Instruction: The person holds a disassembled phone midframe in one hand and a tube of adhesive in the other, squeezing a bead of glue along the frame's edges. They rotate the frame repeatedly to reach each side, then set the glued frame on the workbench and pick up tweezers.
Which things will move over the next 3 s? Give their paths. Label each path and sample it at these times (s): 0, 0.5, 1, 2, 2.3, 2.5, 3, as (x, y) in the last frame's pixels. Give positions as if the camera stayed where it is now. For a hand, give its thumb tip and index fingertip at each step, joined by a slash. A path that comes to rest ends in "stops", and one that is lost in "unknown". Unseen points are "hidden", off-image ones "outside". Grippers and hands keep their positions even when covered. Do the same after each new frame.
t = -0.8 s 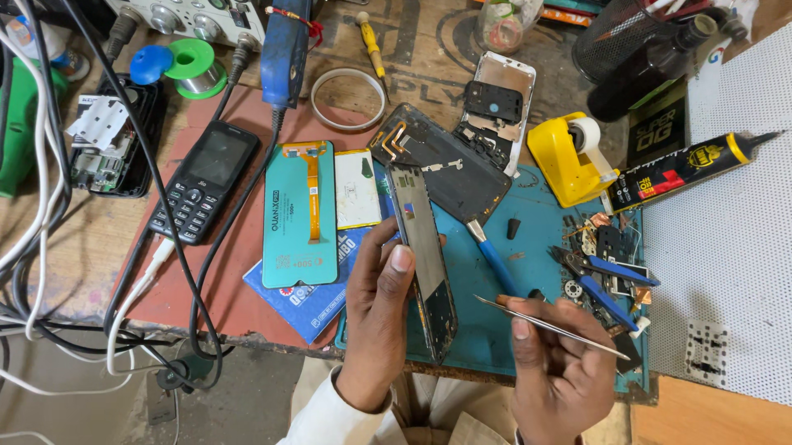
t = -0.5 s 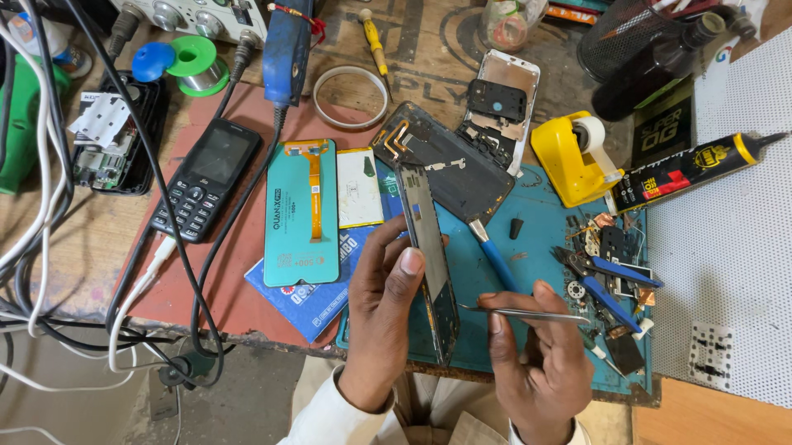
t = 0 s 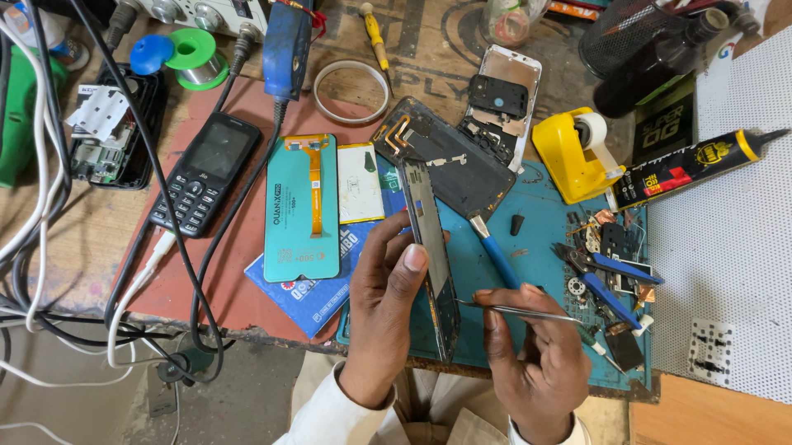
phone midframe: (429, 257) (431, 258) (430, 258) (422, 262) (414, 267) (416, 268) (405, 260)
metal tweezers: (520, 311) (519, 317) (526, 316) (629, 369) (586, 332) (577, 308) (576, 305)
left hand: (417, 252)/(417, 216) (416, 250)/(415, 213) (416, 252)/(415, 214) (397, 257)/(408, 223) (391, 257)/(405, 225) (388, 254)/(407, 224) (352, 246)/(417, 228)
right hand: (494, 317)/(532, 284) (489, 319)/(522, 289) (497, 315)/(531, 294) (585, 356)/(628, 358) (555, 320)/(580, 309) (557, 324)/(610, 308) (470, 412)/(475, 416)

